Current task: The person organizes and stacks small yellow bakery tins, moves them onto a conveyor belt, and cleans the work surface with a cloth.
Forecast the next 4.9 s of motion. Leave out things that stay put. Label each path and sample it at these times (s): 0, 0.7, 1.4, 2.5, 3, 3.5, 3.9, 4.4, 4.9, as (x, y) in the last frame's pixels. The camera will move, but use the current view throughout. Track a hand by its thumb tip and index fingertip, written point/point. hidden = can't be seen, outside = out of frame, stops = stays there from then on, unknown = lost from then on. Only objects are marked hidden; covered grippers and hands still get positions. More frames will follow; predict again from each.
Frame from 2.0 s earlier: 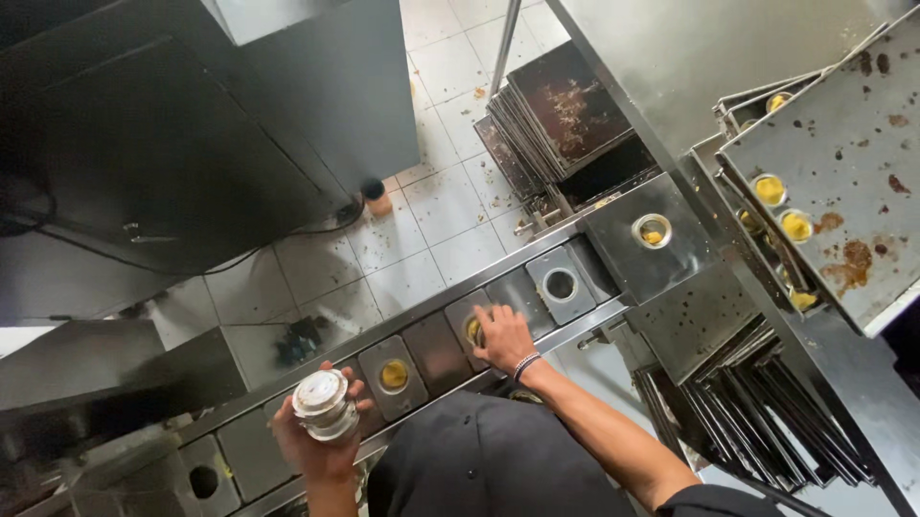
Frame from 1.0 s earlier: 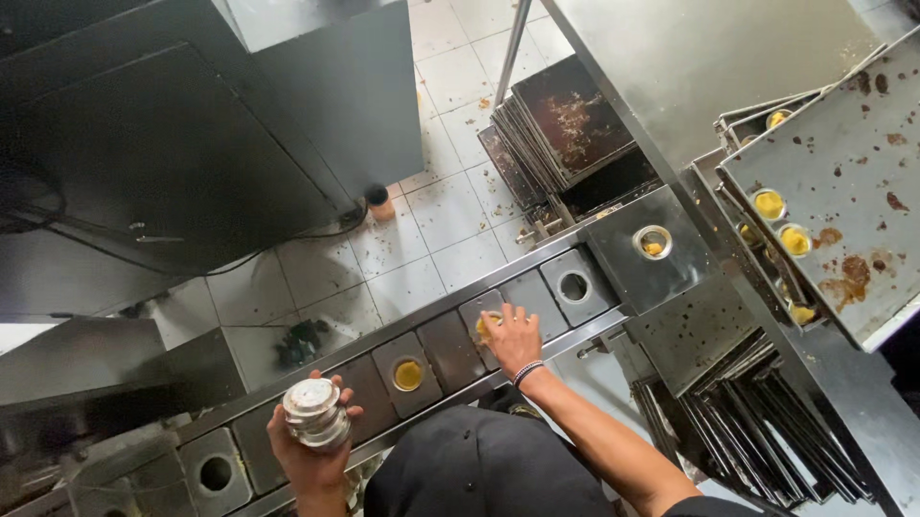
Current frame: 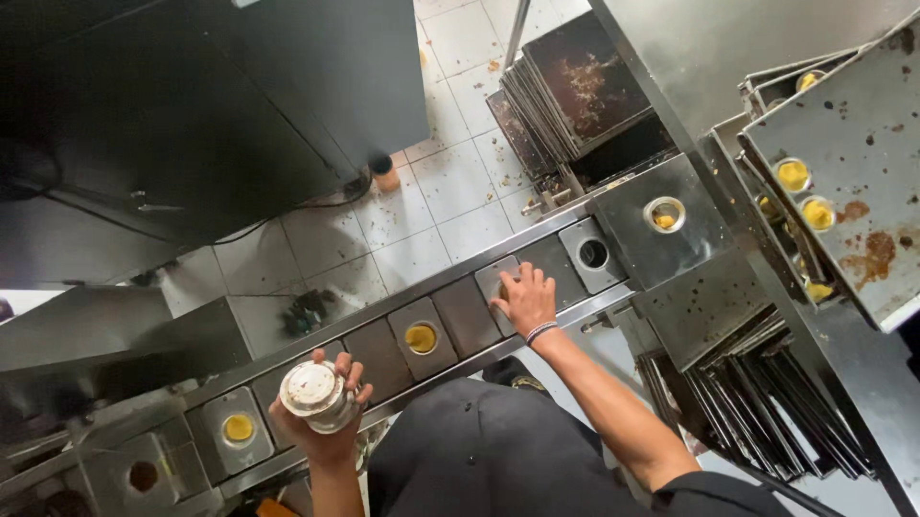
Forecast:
few nested tins with yellow dough: (509, 286) (545, 276) (529, 296) (540, 284) (563, 272) (540, 288) (574, 261) (539, 284) (574, 278)
right hand: (491, 308)/(507, 285) (527, 299)/(557, 267) (512, 320)/(526, 292) (517, 302)/(535, 273) (534, 278)/(565, 256) (517, 299)/(542, 274) (552, 269)/(578, 247) (521, 300)/(537, 272) (549, 284)/(567, 276)

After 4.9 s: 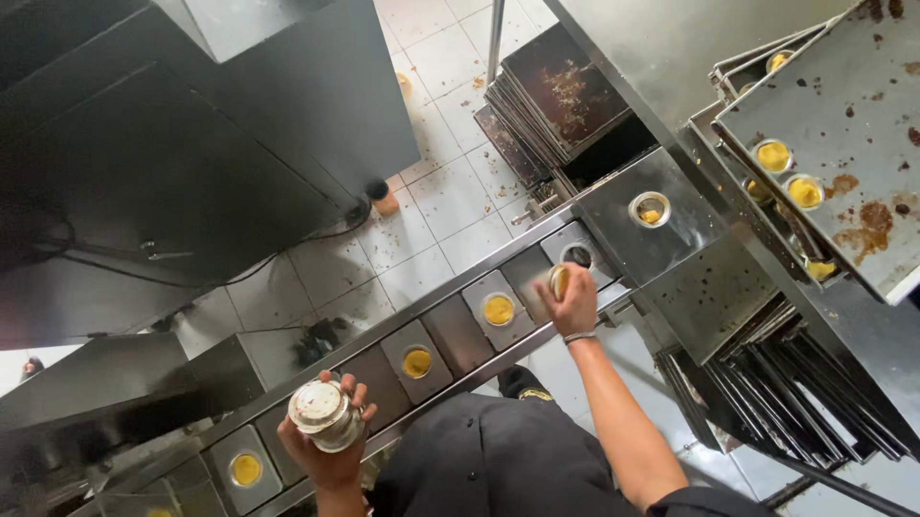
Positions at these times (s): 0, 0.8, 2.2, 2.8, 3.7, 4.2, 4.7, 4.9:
stack of small metal tins: (323, 414) (319, 419) (323, 411) (326, 409) (406, 370) (446, 369) (419, 374) (414, 374)
few nested tins with yellow dough: (559, 281) (520, 292) (506, 297) (546, 268) (312, 426) stops
small tin with yellow dough: hidden hidden hidden hidden hidden (464, 360) (483, 318) (463, 322)
left hand: (292, 423)/(327, 387) (287, 428)/(321, 391) (291, 418)/(324, 385) (291, 414)/(326, 383) (397, 372)/(414, 340) (449, 358)/(465, 344) (414, 361)/(429, 345) (409, 362)/(423, 348)
right hand: (535, 290)/(555, 281) (506, 303)/(524, 283) (498, 314)/(506, 290) (526, 283)/(535, 255) (445, 387)/(434, 337) (482, 348)/(469, 329) (490, 309)/(498, 292) (481, 320)/(483, 297)

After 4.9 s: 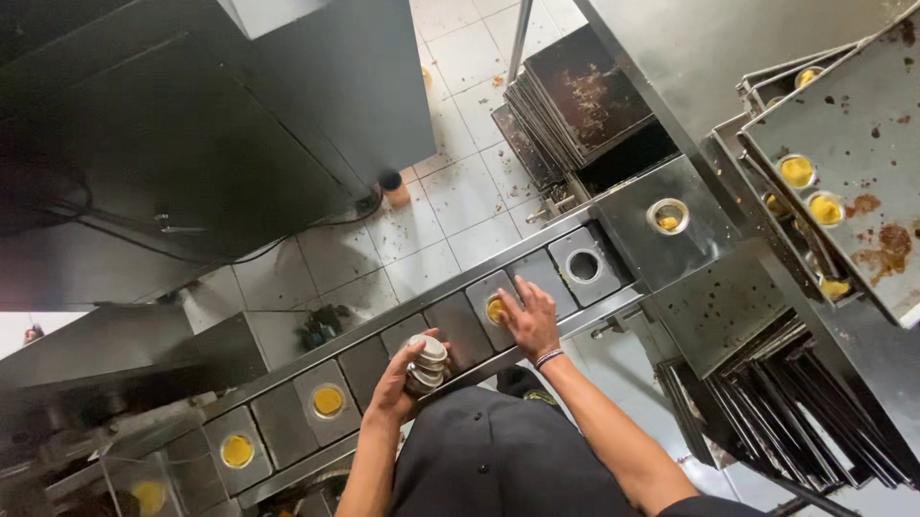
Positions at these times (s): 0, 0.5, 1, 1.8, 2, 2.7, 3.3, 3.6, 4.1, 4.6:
stack of small metal tins: (425, 363) (518, 303) (518, 303) (549, 279) (533, 289) (574, 277) (530, 298) (514, 307) (560, 284) (529, 299)
small tin with yellow dough: (496, 309) (514, 312) (514, 312) (514, 312) (514, 312) (514, 312) (514, 312) (514, 312) (514, 312) hidden
left hand: (421, 350)/(435, 338) (532, 336)/(523, 297) (532, 327)/(527, 289) (565, 300)/(558, 272) (545, 308)/(533, 278) (595, 299)/(584, 261) (541, 317)/(523, 285) (538, 317)/(514, 294) (594, 290)/(577, 274) (547, 305)/(533, 285)
right hand: (495, 314)/(499, 292) (578, 343)/(582, 331) (653, 415)/(662, 411) (634, 471)/(633, 474) (619, 497)/(625, 502) (690, 481)/(680, 500) (696, 456)/(690, 467) (679, 477)/(684, 505) (692, 480)/(691, 490) (686, 474)/(677, 487)

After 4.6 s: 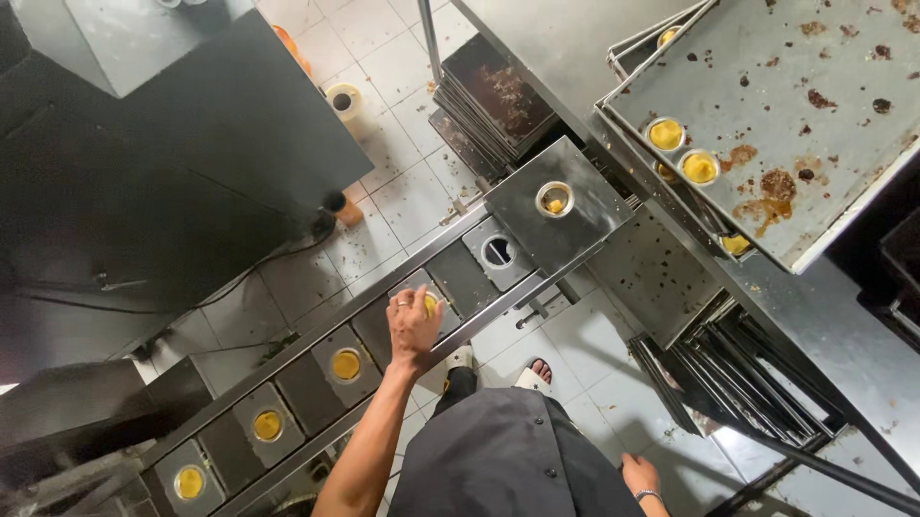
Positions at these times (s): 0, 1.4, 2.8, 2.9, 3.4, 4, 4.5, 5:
stack of small metal tins: (424, 304) (410, 303) (316, 366) (305, 387) (310, 394) (319, 386) hidden hidden
left hand: (444, 307)/(426, 290) (421, 304)/(413, 286) (339, 373)/(300, 358) (328, 391)/(288, 377) (334, 404)/(303, 381) (334, 395)/(310, 385) (390, 337)/(364, 315) (335, 356)/(300, 345)
right hand: (622, 452)/(619, 466) (605, 441)/(605, 461) (611, 476)/(619, 500) (611, 484)/(621, 506) (640, 477)/(650, 490) (620, 480)/(628, 480) (594, 414)/(598, 423) (602, 426)/(597, 442)

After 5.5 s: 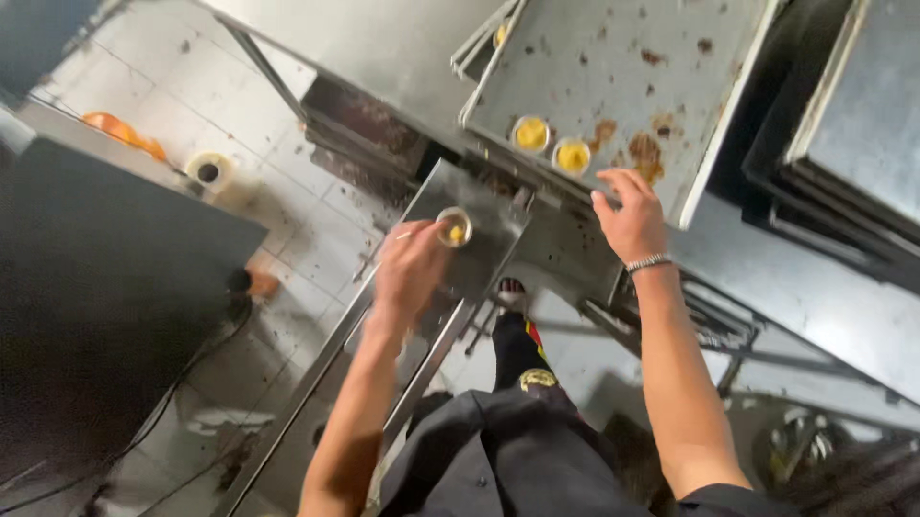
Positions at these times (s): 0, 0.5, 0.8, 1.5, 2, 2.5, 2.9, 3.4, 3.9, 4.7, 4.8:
small tin with yellow dough: (530, 134) (493, 159) (465, 178) (285, 499) outside outside outside outside hidden hidden hidden
small tin with yellow dough: (572, 155) (560, 156) (548, 138) (346, 393) (302, 455) (266, 508) outside outside hidden hidden hidden
stained metal baking tray: (625, 79) (625, 79) (625, 79) (625, 79) (625, 79) (625, 79) (625, 79) (625, 79) (631, 67) outside outside
left hand: (445, 242)/(450, 229) (538, 148)/(539, 133) (490, 191)/(461, 164) (331, 480)/(294, 481) outside outside outside (310, 483)/(284, 474) (323, 345)/(315, 329) (491, 255)/(491, 238) (502, 247)/(502, 230)
right hand: (596, 202)/(598, 183) (571, 185)/(560, 147) (561, 164)/(552, 116) (394, 385)/(362, 365) (375, 419)/(340, 405) (354, 446)/(318, 440) (344, 457)/(314, 449) (519, 272)/(520, 256) (644, 193)/(640, 207) unknown

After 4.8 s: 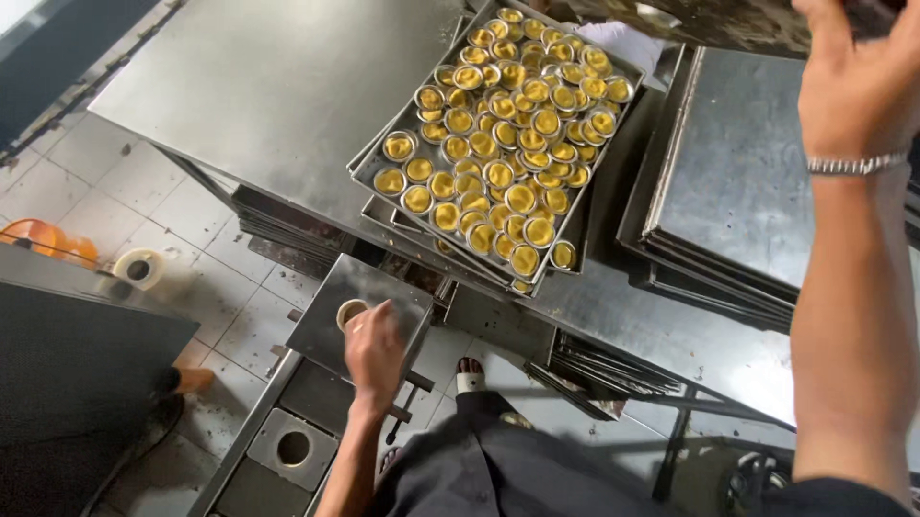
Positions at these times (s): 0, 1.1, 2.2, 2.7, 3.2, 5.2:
stained metal baking tray: (733, 17) (485, 122) hidden hidden outside hidden
left hand: (392, 328)/(389, 312) (518, 196)/(532, 168) (331, 337)/(325, 316) (350, 386)/(336, 363) (347, 463)/(337, 437) (331, 497)/(321, 484)
right hand: outside (677, 169)/(677, 173) unknown

